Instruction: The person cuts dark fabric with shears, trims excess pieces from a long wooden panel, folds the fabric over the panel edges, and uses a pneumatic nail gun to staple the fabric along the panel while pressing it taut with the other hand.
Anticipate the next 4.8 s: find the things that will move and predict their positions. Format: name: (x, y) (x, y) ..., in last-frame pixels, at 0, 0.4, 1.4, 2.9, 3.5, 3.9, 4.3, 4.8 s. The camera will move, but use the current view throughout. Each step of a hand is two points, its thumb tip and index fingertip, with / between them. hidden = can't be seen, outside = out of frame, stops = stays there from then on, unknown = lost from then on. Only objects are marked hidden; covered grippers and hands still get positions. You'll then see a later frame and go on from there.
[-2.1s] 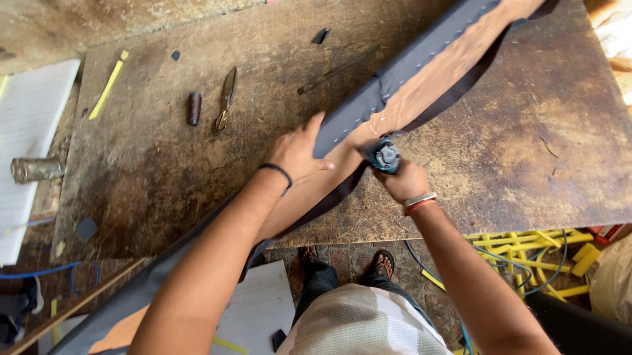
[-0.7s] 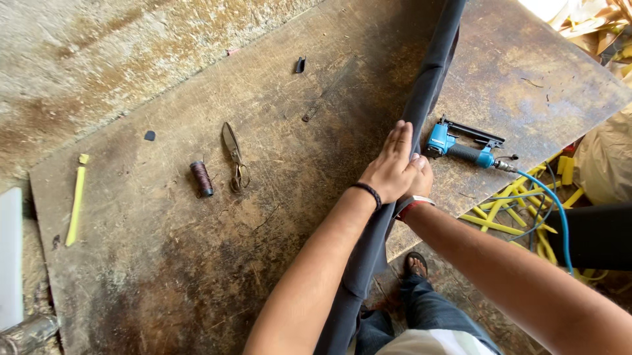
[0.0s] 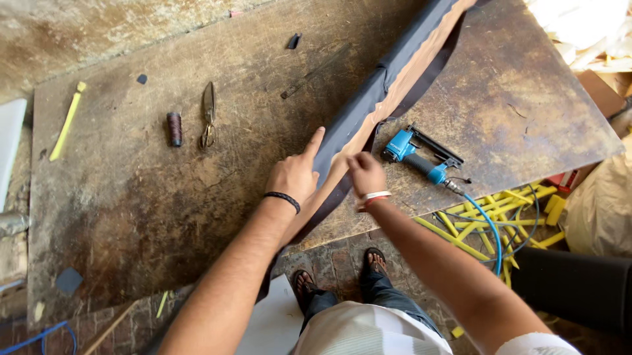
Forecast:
long wooden panel wrapped in dark fabric: (328, 168) (315, 167) (314, 166) (316, 193) (320, 172) (312, 169) stops
blue pneumatic staple gun: (421, 156) (412, 146) (340, 177) (390, 181) (390, 181) (401, 166) (376, 167) (315, 212)
left hand: (315, 173)/(320, 126) (308, 171)/(309, 123) (293, 169)/(295, 127) (273, 235)/(287, 206) (291, 213)/(288, 173) (271, 214)/(274, 163) (266, 214)/(265, 164) (269, 216)/(261, 169)
right hand: (346, 150)/(348, 157) (400, 160)/(411, 132) (335, 193)/(341, 188) (331, 199)/(319, 198) (314, 195)/(310, 201) (383, 179)/(397, 154) (371, 185)/(389, 157) (317, 223)/(319, 213)

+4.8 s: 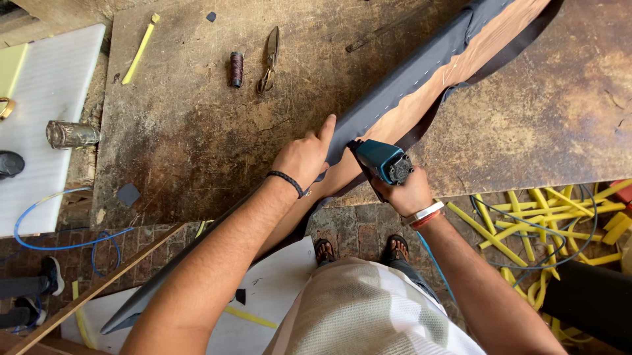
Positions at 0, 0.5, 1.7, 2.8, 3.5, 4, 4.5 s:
long wooden panel wrapped in dark fabric: (383, 123) (375, 132) (367, 134) (346, 120) (382, 113) (366, 144) (369, 101)
blue pneumatic staple gun: (381, 164) (356, 186) (343, 198) (446, 159) stops
left hand: (324, 166)/(326, 115) (317, 178)/(318, 124) (302, 175)/(304, 139) (283, 182)/(260, 167) (290, 194)/(265, 174) (361, 140)/(360, 93) (335, 115)/(331, 78)
right hand: (373, 181)/(376, 172) (351, 203)/(356, 196) (340, 213)/(346, 202) (265, 169)/(272, 157) (283, 188)/(269, 153) (374, 236)/(378, 225) (388, 247)/(384, 237)

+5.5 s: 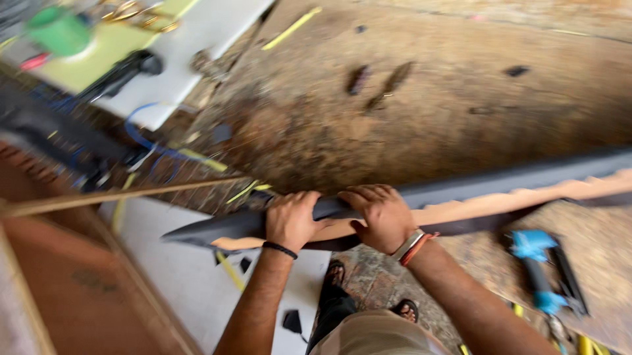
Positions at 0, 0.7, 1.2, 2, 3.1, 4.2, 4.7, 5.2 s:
long wooden panel wrapped in dark fabric: (464, 199) (461, 175) (502, 171) (575, 174) (535, 212) (553, 192) (542, 187) (537, 181)
blue pneumatic staple gun: (544, 270) (544, 270) (544, 270) (544, 270) (544, 270) (548, 290) (443, 233) (423, 220)
left hand: (334, 222)/(316, 197) (298, 194)/(277, 177) (321, 194)/(306, 166) (365, 205)/(372, 170) (441, 237)/(477, 213) (394, 198)/(433, 167) (389, 192)/(406, 161) (388, 188)/(406, 158)
right hand: (354, 222)/(344, 192) (384, 184)/(380, 163) (416, 179)/(415, 153) (435, 193)/(419, 196) (452, 245)/(440, 233) (529, 296)/(566, 284) (429, 250)/(434, 250) (406, 236)/(411, 240)

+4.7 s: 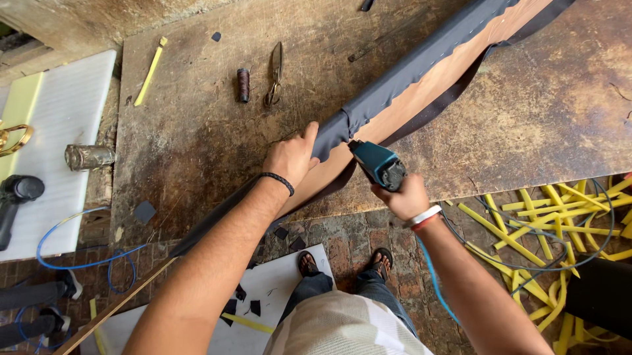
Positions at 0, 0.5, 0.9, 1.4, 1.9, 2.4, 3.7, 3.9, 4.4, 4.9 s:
long wooden panel wrapped in dark fabric: (425, 79) (418, 76) (416, 76) (417, 73) (413, 76) (402, 84) (406, 90) (408, 90) (407, 79) (404, 86)
blue pneumatic staple gun: (378, 166) (352, 168) (336, 180) (362, 161) (431, 143) (445, 158) (445, 158) (445, 158) (410, 156) (331, 186)
left hand: (316, 161)/(312, 125) (314, 158)/(311, 122) (306, 170)/(310, 121) (297, 177)/(293, 134) (275, 183)/(265, 159) (265, 216)/(276, 178) (298, 190)/(308, 149) (292, 190)/(299, 145) (283, 184)/(288, 141) (285, 182)/(282, 146)
right hand: (379, 187)/(384, 184) (354, 188)/(361, 188) (342, 200)/(350, 201) (364, 180)/(370, 177) (411, 154)/(418, 136) (318, 170)/(308, 177) (326, 170)/(323, 172) (378, 164)/(388, 154) (402, 168)/(427, 148) (328, 197)/(338, 192)

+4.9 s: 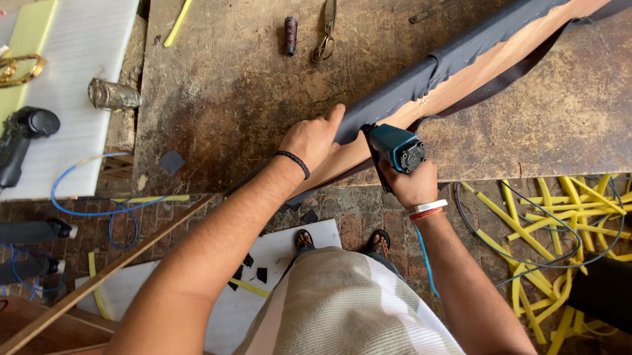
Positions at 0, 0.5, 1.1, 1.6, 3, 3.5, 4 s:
long wooden panel wrapped in dark fabric: (494, 47) (480, 56) (433, 96) (398, 125) (477, 54) (433, 88) (425, 106)
blue pneumatic staple gun: (395, 150) (370, 168) (326, 202) (304, 223) (359, 178) (317, 210) (323, 219)
left hand: (335, 145)/(337, 105) (339, 154)/(347, 101) (294, 181)/(318, 132) (305, 164)/(317, 139) (285, 183)/(292, 145) (300, 172)/(301, 146) (305, 177)/(308, 150)
right hand: (380, 165)/(389, 161) (362, 180)/(372, 169) (324, 212)/(333, 203) (305, 233)/(316, 229) (349, 190)/(356, 180) (314, 225)/(320, 215) (318, 229)/(325, 218)

